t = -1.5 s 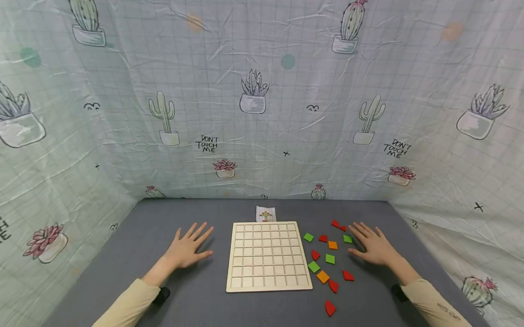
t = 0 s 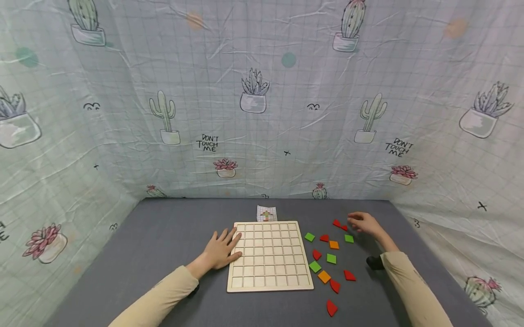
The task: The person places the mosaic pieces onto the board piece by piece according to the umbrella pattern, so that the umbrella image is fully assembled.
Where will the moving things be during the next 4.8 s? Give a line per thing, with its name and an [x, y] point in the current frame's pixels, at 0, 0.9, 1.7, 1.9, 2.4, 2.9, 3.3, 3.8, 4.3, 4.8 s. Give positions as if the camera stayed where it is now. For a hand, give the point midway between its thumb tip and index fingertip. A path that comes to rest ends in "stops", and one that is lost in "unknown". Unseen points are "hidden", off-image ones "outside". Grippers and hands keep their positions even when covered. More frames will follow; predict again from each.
red triangle tile: [344, 228] [344, 227] [343, 229] [343, 229] [343, 229] [340, 227] [325, 227] [308, 231] [291, 233] [278, 233]
right hand: [347, 219] [346, 231] [343, 232] [343, 232] [343, 231] [340, 228] [325, 229] [307, 233] [292, 235] [277, 234]

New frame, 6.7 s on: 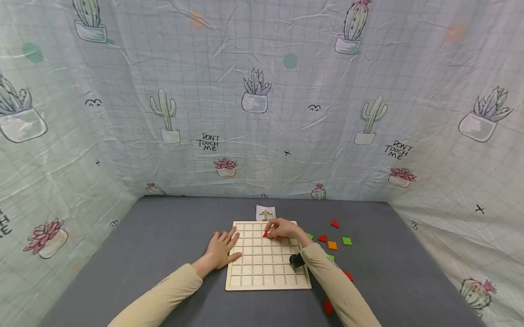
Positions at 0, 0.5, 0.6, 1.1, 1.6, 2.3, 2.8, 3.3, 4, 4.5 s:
right hand: [265, 235] [271, 231] [276, 230] [298, 229] [330, 231] [351, 237] [349, 242] [344, 240] stops

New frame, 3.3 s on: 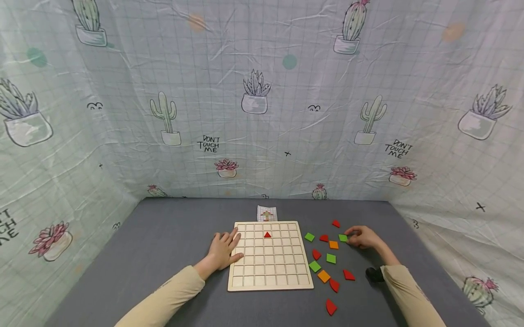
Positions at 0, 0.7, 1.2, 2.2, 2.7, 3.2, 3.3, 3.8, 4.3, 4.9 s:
green square tile: [344, 238] [343, 238] [342, 238] [326, 238] [306, 239] [290, 243] [286, 243] [277, 244] [270, 242] [269, 241]
right hand: [345, 240] [345, 241] [345, 240] [329, 240] [308, 242] [292, 246] [288, 246] [279, 246] [272, 243] [270, 243]

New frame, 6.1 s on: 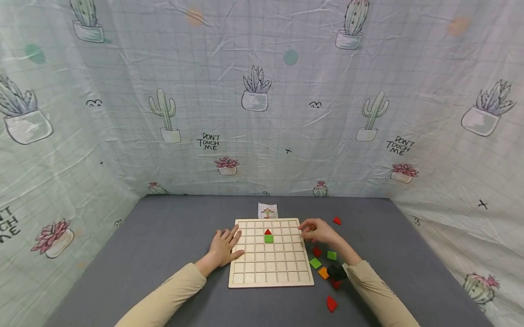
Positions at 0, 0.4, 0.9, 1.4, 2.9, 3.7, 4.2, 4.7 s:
red quarter-circle tile: [337, 221] [337, 221] [337, 221] [337, 221] [334, 223] [323, 223] [309, 226] [294, 232]
right hand: [299, 233] [318, 230] [329, 228] [340, 222] [333, 225] [321, 226] [308, 229] [293, 235]

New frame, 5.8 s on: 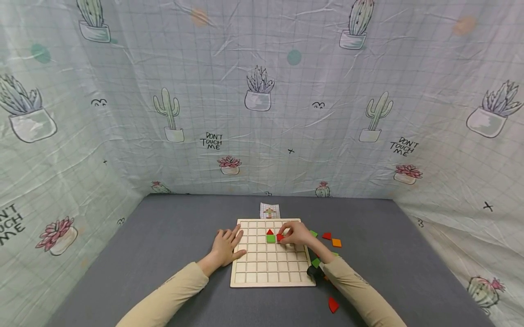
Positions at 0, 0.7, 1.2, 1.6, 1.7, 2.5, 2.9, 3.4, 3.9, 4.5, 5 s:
right hand: [278, 240] [277, 241] [281, 239] [281, 240] [281, 240] [297, 235] [316, 234] [328, 235] [328, 238] [328, 230] [328, 232]

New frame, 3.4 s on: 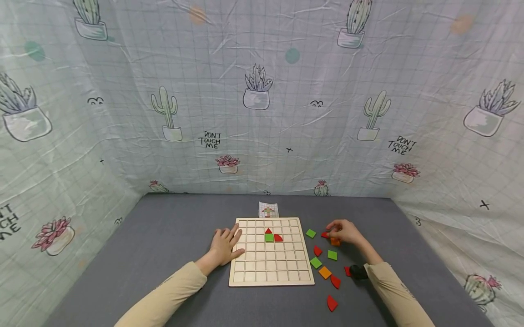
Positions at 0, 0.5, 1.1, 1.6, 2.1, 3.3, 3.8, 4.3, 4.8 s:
red quarter-circle tile: [325, 234] [325, 234] [325, 228] [324, 229] [322, 228] [296, 232] [282, 233] [270, 235] [261, 238]
right hand: [326, 234] [327, 237] [326, 229] [326, 230] [324, 229] [298, 234] [283, 235] [270, 238] [262, 239]

